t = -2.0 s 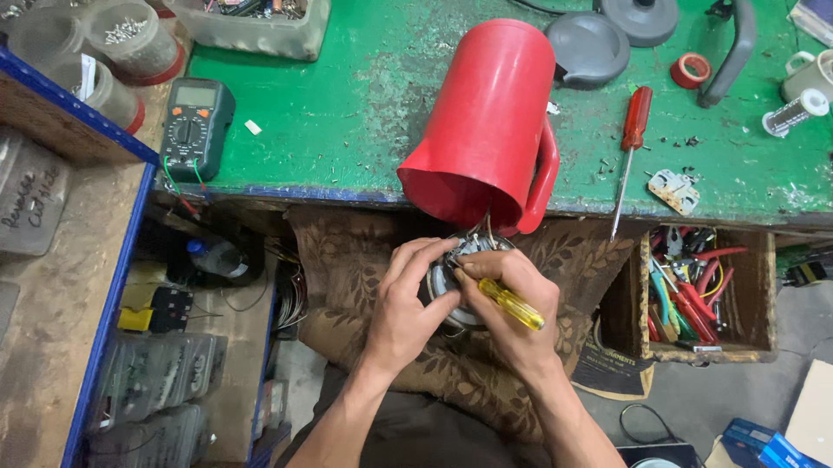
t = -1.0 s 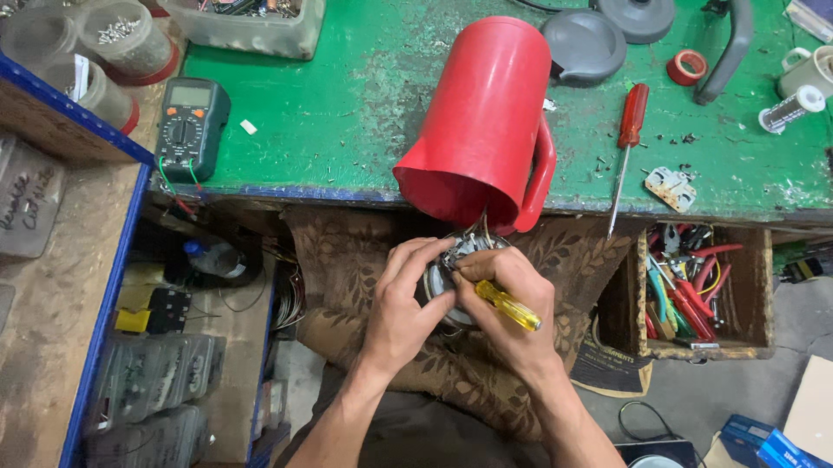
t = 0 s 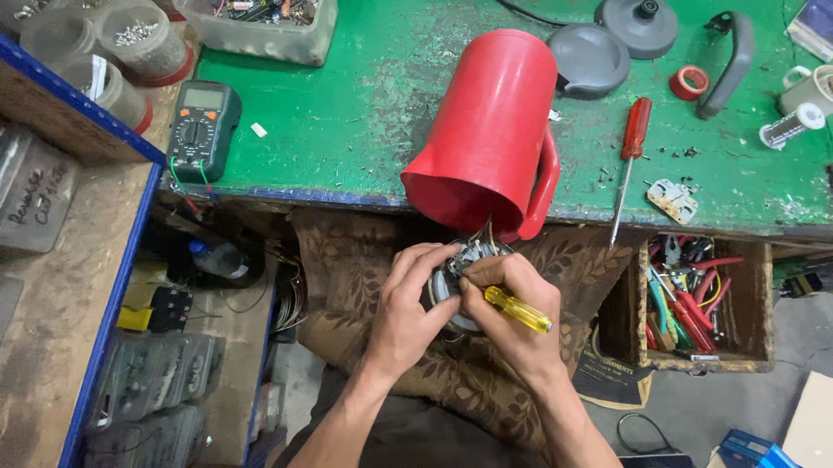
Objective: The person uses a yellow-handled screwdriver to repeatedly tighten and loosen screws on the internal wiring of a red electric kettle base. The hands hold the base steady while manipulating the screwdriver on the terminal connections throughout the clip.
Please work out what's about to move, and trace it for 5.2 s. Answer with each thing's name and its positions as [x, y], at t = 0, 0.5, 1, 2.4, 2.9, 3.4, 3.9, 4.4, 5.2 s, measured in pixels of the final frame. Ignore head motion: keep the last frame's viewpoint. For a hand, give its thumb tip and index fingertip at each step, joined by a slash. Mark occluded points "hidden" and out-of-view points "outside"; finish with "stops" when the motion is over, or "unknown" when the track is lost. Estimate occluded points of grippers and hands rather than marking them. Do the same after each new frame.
yellow-handled screwdriver: [504, 302] [501, 302] [502, 302] [502, 300] [503, 305] [502, 303] [502, 301] [507, 301] [562, 327]
left hand: [458, 299]/[458, 245] [462, 299]/[457, 247] [463, 300]/[458, 247] [463, 300]/[458, 249] [460, 300]/[457, 247] [463, 300]/[459, 248] [464, 301]/[458, 247] [463, 300]/[459, 248] [479, 308]/[458, 251]
right hand: [464, 282]/[471, 286] [462, 283]/[469, 283] [462, 281]/[469, 283] [462, 281]/[469, 283] [463, 285]/[469, 287] [462, 280]/[469, 280] [462, 280]/[470, 280] [463, 277]/[472, 279] [512, 299]/[529, 303]

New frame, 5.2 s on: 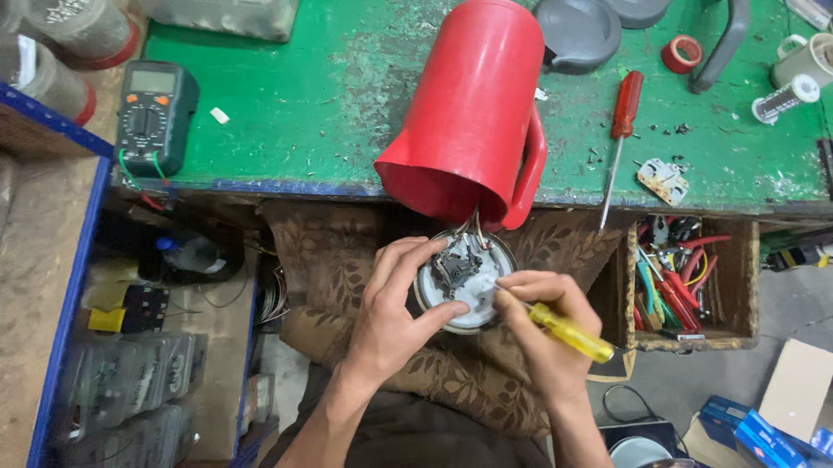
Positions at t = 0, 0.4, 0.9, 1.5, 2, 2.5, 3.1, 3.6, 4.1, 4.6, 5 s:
yellow-handled screwdriver: [552, 322] [535, 334] [533, 326] [534, 293] [550, 300] [551, 295] [558, 338] [560, 335] [561, 330] [560, 325] [565, 307]
round metal kettle base plate with wiring: [463, 281] [465, 280] [472, 277] [463, 279] [468, 277] [472, 283] [485, 302] [486, 302] [482, 300] stops
left hand: [465, 304]/[442, 245] [467, 299]/[441, 249] [478, 284]/[454, 237] [466, 283]/[450, 235] [482, 278]/[463, 236] [493, 306]/[466, 255] [513, 319]/[485, 288] [515, 321]/[486, 293] [510, 320]/[483, 293] [515, 317]/[482, 292] [507, 322]/[477, 291]
right hand: [500, 293]/[517, 298] [490, 294]/[504, 305] [493, 289]/[503, 296] [492, 281]/[494, 278] [499, 286]/[513, 280] [502, 290]/[524, 279] [519, 312]/[535, 309] [523, 310]/[536, 305] [523, 308]/[537, 303] [522, 305]/[533, 302] [518, 296]/[539, 297]

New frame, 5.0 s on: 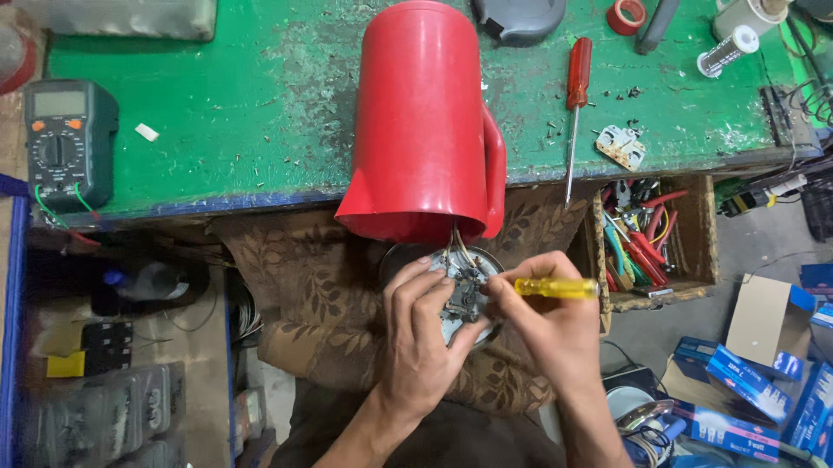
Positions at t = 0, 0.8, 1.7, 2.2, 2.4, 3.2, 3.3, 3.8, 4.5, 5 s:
yellow-handled screwdriver: [539, 287] [547, 275] [534, 286] [534, 283] [540, 288] [537, 285] [533, 285] [531, 283] [533, 279] [528, 273]
left hand: [484, 310]/[450, 286] [484, 313]/[440, 284] [475, 308]/[434, 280] [476, 307]/[434, 280] [475, 308]/[434, 281] [478, 310]/[435, 281] [475, 308]/[434, 279] [476, 310]/[433, 278] [471, 305]/[431, 273] [473, 307]/[431, 272]
right hand: [492, 283]/[512, 280] [502, 277]/[517, 270] [487, 280]/[505, 275] [490, 277]/[508, 275] [496, 278]/[515, 278] [490, 276]/[508, 276] [487, 275]/[505, 276] [488, 276]/[501, 276] [488, 271]/[507, 269] [479, 262]/[494, 263]

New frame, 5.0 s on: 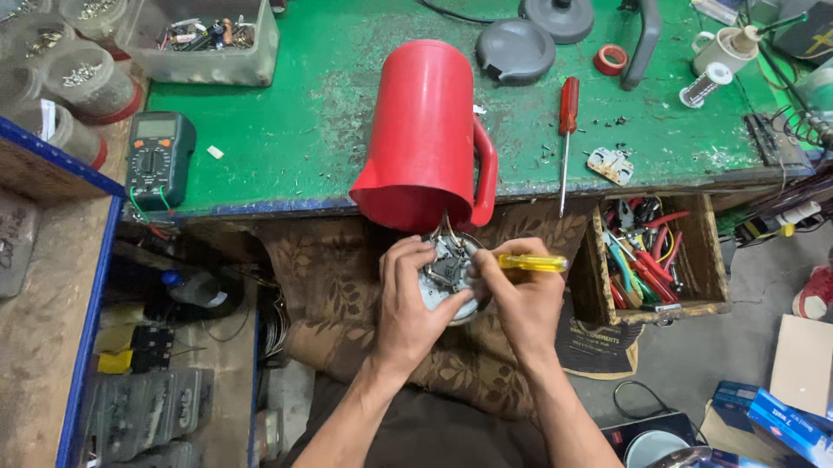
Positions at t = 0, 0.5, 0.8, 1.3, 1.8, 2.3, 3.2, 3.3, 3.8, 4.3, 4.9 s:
yellow-handled screwdriver: [518, 261] [517, 261] [519, 262] [518, 272] [496, 295] [486, 297] [518, 268] [513, 274] [527, 278] [524, 285] [506, 298]
right hand: [476, 253]/[489, 254] [476, 250]/[491, 255] [480, 251]/[494, 255] [476, 264]/[494, 260] [468, 277]/[470, 274] [468, 279]/[466, 277] [476, 266]/[489, 261] [474, 274]/[488, 266] [481, 275]/[494, 270] [480, 280]/[496, 277] [466, 284]/[477, 284]

